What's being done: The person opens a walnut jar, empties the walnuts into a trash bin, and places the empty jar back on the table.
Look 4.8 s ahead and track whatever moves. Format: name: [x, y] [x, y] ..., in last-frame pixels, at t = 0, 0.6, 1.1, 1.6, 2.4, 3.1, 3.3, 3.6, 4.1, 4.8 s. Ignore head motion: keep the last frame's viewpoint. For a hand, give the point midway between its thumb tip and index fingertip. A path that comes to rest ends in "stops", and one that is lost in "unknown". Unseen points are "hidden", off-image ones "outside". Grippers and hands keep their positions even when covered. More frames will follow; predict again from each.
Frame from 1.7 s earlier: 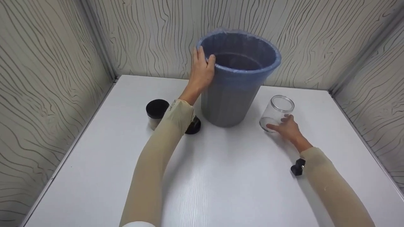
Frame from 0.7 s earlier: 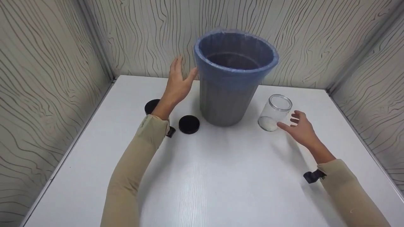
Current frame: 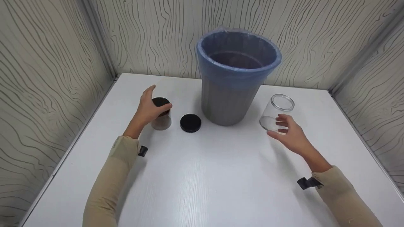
clear plastic walnut jar: [161, 118] [160, 117] [160, 117] [163, 115] [190, 120] [211, 122] [214, 123] [217, 124] [222, 126] [223, 130]
black round jar lid: [160, 105] [158, 107] [159, 107] [166, 108] [196, 114] [220, 119] [224, 119] [229, 118] [233, 118] [236, 122]
left hand: [168, 100] [162, 115] [164, 119] [169, 121] [196, 126] [217, 130] [221, 131] [224, 133] [228, 133] [230, 137]
right hand: [277, 129] [257, 132] [242, 131] [229, 131] [227, 126] [228, 122] [227, 123] [230, 122] [233, 120] [233, 125]

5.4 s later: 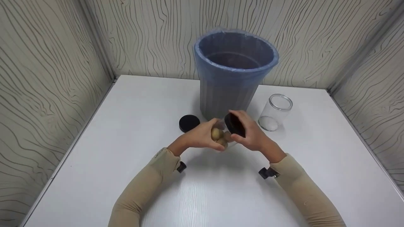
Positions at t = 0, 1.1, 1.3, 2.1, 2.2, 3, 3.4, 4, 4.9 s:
black round jar lid: [235, 125] [236, 123] [235, 125] [235, 121] [235, 121] [236, 123] [236, 124] [237, 128] [245, 124]
right hand: [235, 128] [235, 124] [235, 127] [237, 122] [238, 120] [235, 123] [234, 125] [236, 131] [245, 125]

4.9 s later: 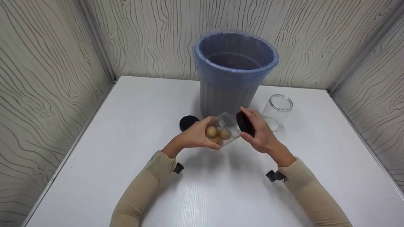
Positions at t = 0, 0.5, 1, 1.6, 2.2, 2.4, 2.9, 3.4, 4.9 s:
clear plastic walnut jar: [222, 130] [216, 126] [212, 121] [208, 119] [207, 117] stops
black round jar lid: [246, 124] [254, 122] [255, 127] [254, 134] [252, 139] [252, 140] [251, 140] [251, 140] [256, 141]
left hand: [225, 139] [220, 134] [215, 129] [210, 127] [210, 126] [210, 126] [211, 125] [211, 124] [210, 122]
right hand: [246, 126] [254, 123] [255, 128] [254, 136] [254, 142] [253, 143] [253, 144] [252, 144] [282, 76]

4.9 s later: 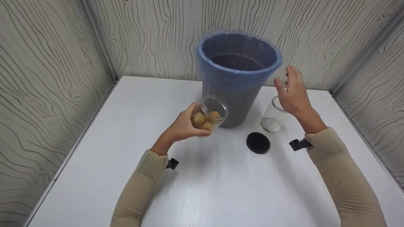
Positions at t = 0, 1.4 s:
clear plastic walnut jar: [210, 115] [201, 87]
left hand: [212, 123] [206, 96]
right hand: [286, 78] [279, 62]

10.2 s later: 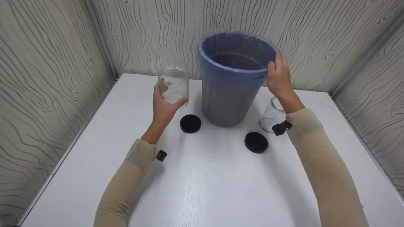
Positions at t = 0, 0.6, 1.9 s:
clear plastic walnut jar: [174, 86] [171, 103] [162, 111]
left hand: [180, 93] [177, 111] [168, 120]

